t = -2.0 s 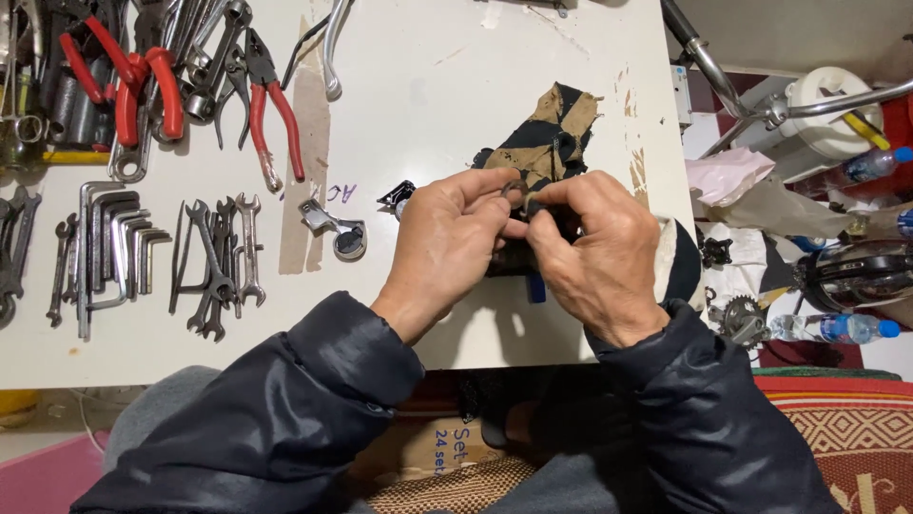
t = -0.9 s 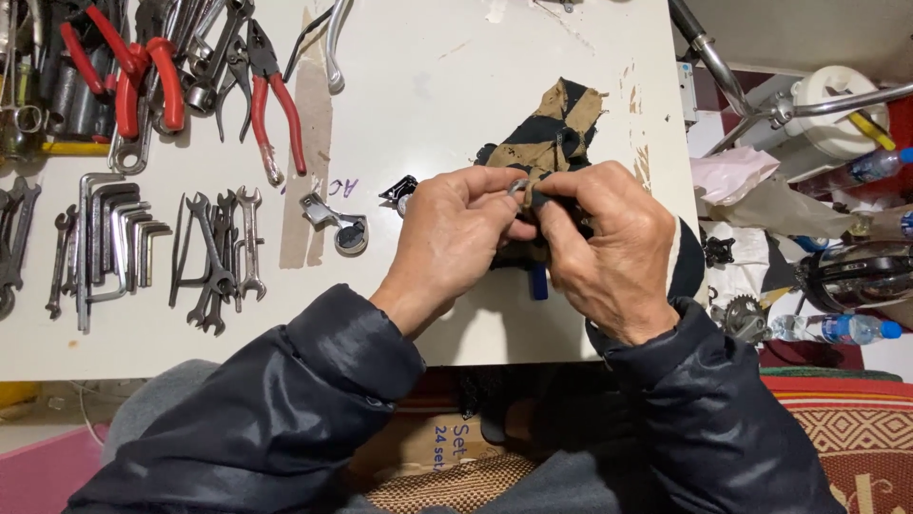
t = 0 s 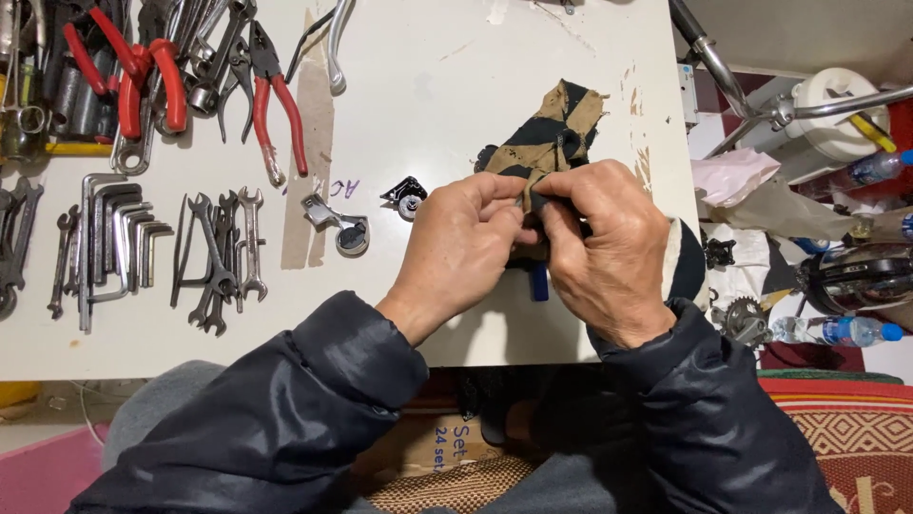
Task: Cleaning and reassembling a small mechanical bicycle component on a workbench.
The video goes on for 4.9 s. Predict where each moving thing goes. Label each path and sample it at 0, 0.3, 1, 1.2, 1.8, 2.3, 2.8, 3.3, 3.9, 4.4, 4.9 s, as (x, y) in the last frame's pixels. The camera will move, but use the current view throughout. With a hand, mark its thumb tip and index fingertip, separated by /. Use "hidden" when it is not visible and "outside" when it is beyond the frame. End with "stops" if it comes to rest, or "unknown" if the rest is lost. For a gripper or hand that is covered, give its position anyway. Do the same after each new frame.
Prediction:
black and tan striped rag: (548, 144) (550, 145) (549, 158) (557, 166) (575, 161) (549, 154) stops
left hand: (515, 210)/(527, 186) (508, 212)/(522, 187) (505, 211)/(515, 193) (519, 203)/(521, 200) (513, 193)/(518, 197) (520, 200)/(527, 198) (528, 202)/(533, 205) (535, 203)/(537, 207) (525, 197)/(533, 200) (533, 192)/(536, 207) (521, 186)/(528, 195)
right hand: (553, 197)/(535, 185) (545, 201)/(524, 196) (594, 174)/(588, 156) (615, 156)/(623, 144) (664, 153)/(666, 139) (545, 214)/(541, 201) (560, 216)/(556, 200) (560, 206)/(563, 193) (558, 209)/(558, 194) (564, 212)/(563, 195) (548, 210)/(556, 198)

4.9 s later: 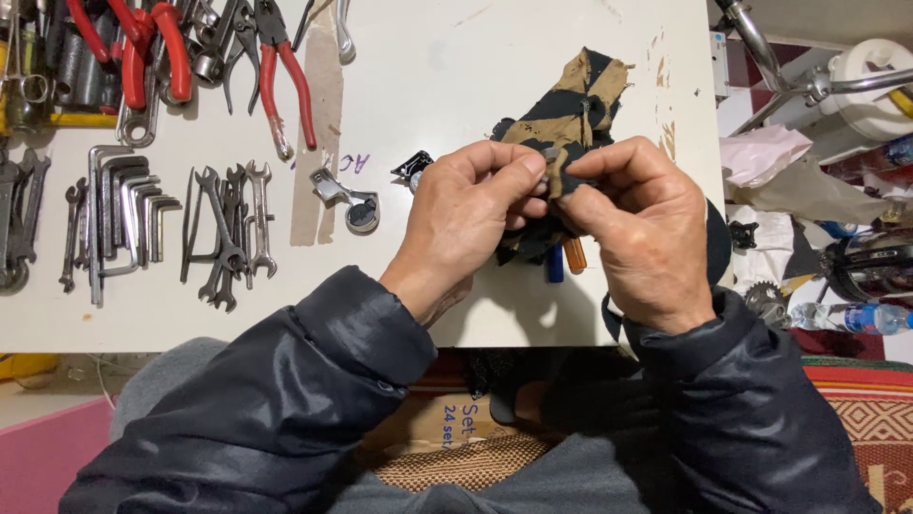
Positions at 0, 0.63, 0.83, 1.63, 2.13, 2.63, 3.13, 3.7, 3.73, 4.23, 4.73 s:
black and tan striped rag: (565, 126) (565, 129) (568, 149) (625, 158) (638, 153) (642, 157) (636, 162) (626, 166) (626, 166) (587, 176) (586, 142)
thin bronze-coloured washer: hidden hidden hidden (455, 242) (453, 239) hidden hidden (455, 241) (456, 241) (499, 217) (548, 212)
toothed metal ring: hidden hidden hidden (466, 240) (466, 240) (467, 238) (483, 250) (483, 250) (483, 250) (483, 250) hidden
left hand: (538, 160)/(545, 170) (551, 171)/(554, 182) (536, 173)/(534, 185) (384, 263)/(393, 278) (457, 247)/(435, 234) (462, 242)/(442, 237) (473, 224)/(477, 214) (448, 235)/(441, 234) (448, 236)/(441, 234) (500, 223)/(504, 223) (543, 215)/(550, 213)
right hand: (566, 186)/(575, 173) (588, 179)/(586, 163) (602, 152)/(619, 141) (736, 135)/(757, 118) (749, 129)/(770, 112) (754, 132)/(780, 117) (743, 135)/(767, 118) (721, 136)/(746, 123) (721, 136)/(744, 123) (624, 174)/(631, 168) (569, 223)/(569, 205)

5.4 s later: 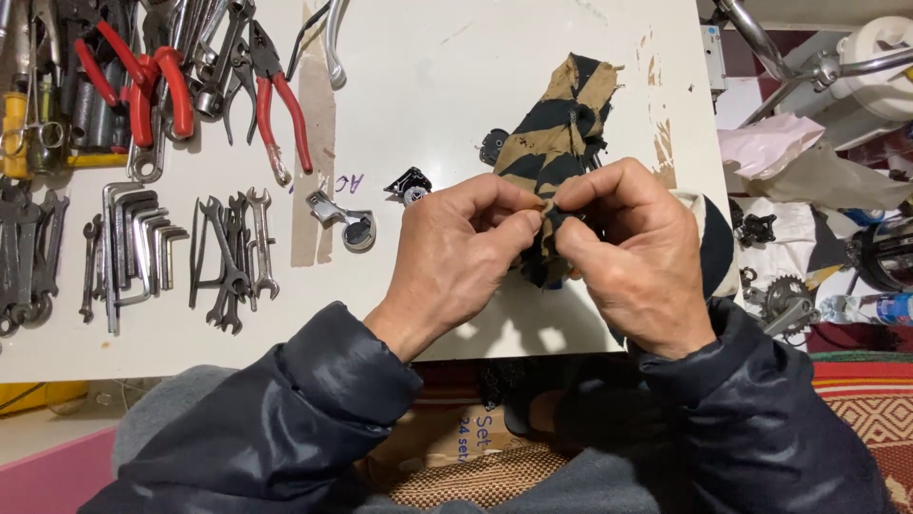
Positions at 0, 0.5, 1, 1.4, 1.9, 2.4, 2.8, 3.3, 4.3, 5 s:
left hand: (533, 216)/(542, 215) (525, 202)/(531, 195) (526, 204)/(535, 204) (536, 214)/(544, 211) (532, 213)/(543, 190) (534, 215)/(548, 207) (522, 206)/(534, 205) (526, 207)/(537, 213) (521, 191)/(531, 191) (526, 204)/(533, 210)
right hand: (567, 228)/(564, 203) (575, 190)/(590, 163) (563, 220)/(565, 188) (573, 217)/(575, 185) (567, 227)/(570, 188) (566, 225)/(563, 195) (558, 228)/(557, 195) (564, 212)/(570, 184) (566, 200)/(580, 175) (561, 215)/(568, 190)

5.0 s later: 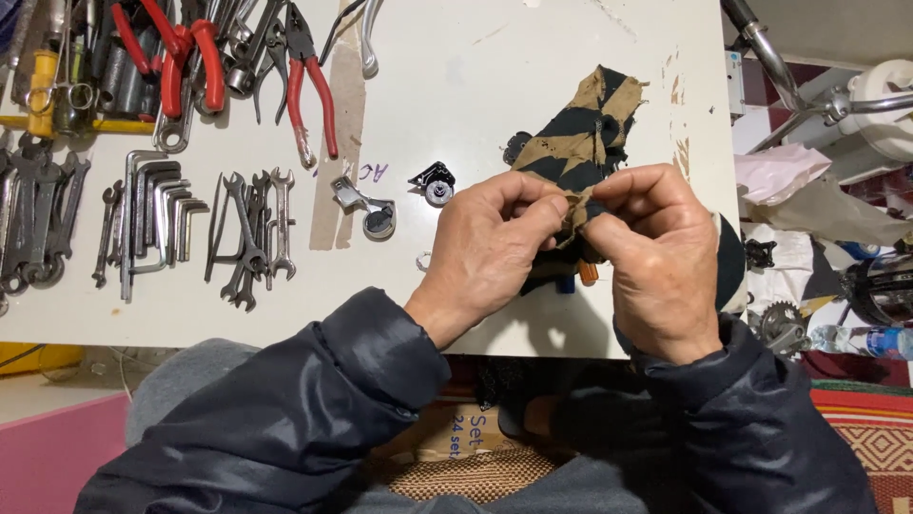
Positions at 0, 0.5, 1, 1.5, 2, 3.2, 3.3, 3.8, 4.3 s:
right hand: (591, 218)/(601, 195) (604, 221)/(606, 196) (603, 218)/(617, 188) (589, 215)/(595, 199) (590, 212)/(604, 188) (601, 218)/(618, 190) (605, 215)/(622, 187) (591, 230)/(597, 196) (591, 213)/(607, 188)

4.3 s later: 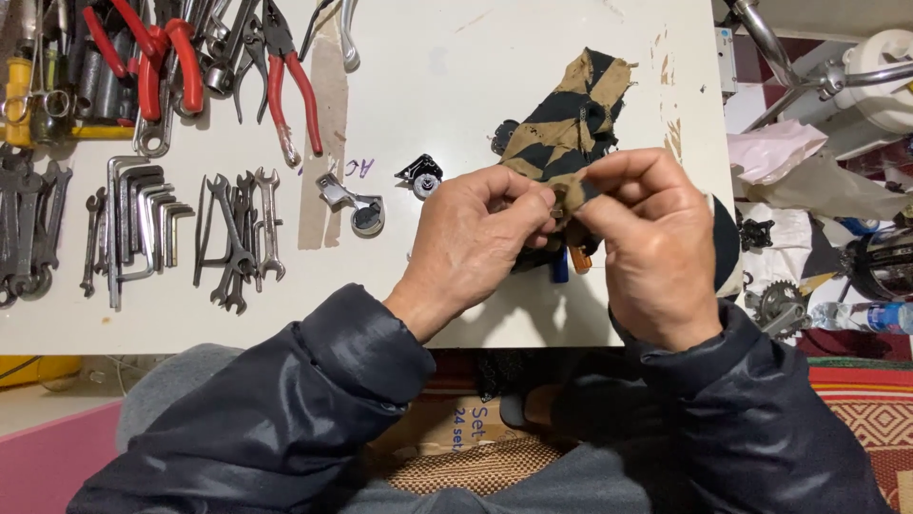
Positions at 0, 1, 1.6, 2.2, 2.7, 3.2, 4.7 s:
left hand: (550, 193)/(552, 212) (551, 195)/(556, 214) (563, 203)/(564, 223) (553, 200)/(562, 186) (550, 199)/(562, 196) (545, 186)/(555, 187) (543, 195)/(557, 197)
right hand: (577, 201)/(591, 175) (576, 197)/(592, 174) (593, 207)/(602, 179) (580, 206)/(591, 177) (581, 208)/(593, 178) (584, 208)/(599, 177) (568, 215)/(573, 182)

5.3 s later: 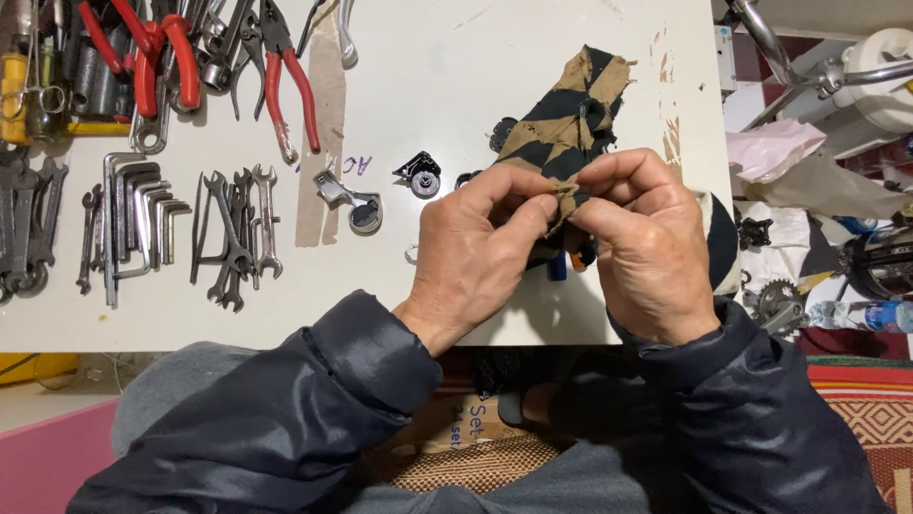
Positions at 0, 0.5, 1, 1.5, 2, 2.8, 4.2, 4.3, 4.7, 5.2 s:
thin bronze-coloured washer: hidden hidden hidden (560, 228) hidden hidden (555, 203) (558, 206) hidden hidden
left hand: (548, 201)/(557, 194) (554, 192)/(563, 182) (539, 192)/(547, 187) (550, 223)/(561, 217) (546, 215)/(555, 217) (549, 218)/(558, 221) (545, 195)/(557, 188) (551, 204)/(558, 200) (553, 217)/(556, 216) (547, 215)/(554, 211)
right hand: (574, 209)/(585, 179) (590, 206)/(599, 173) (570, 207)/(579, 180) (579, 208)/(580, 183) (571, 218)/(561, 198) (572, 218)/(575, 197) (572, 210)/(582, 183) (580, 209)/(587, 179) (584, 219)/(582, 186) (572, 216)/(580, 185)

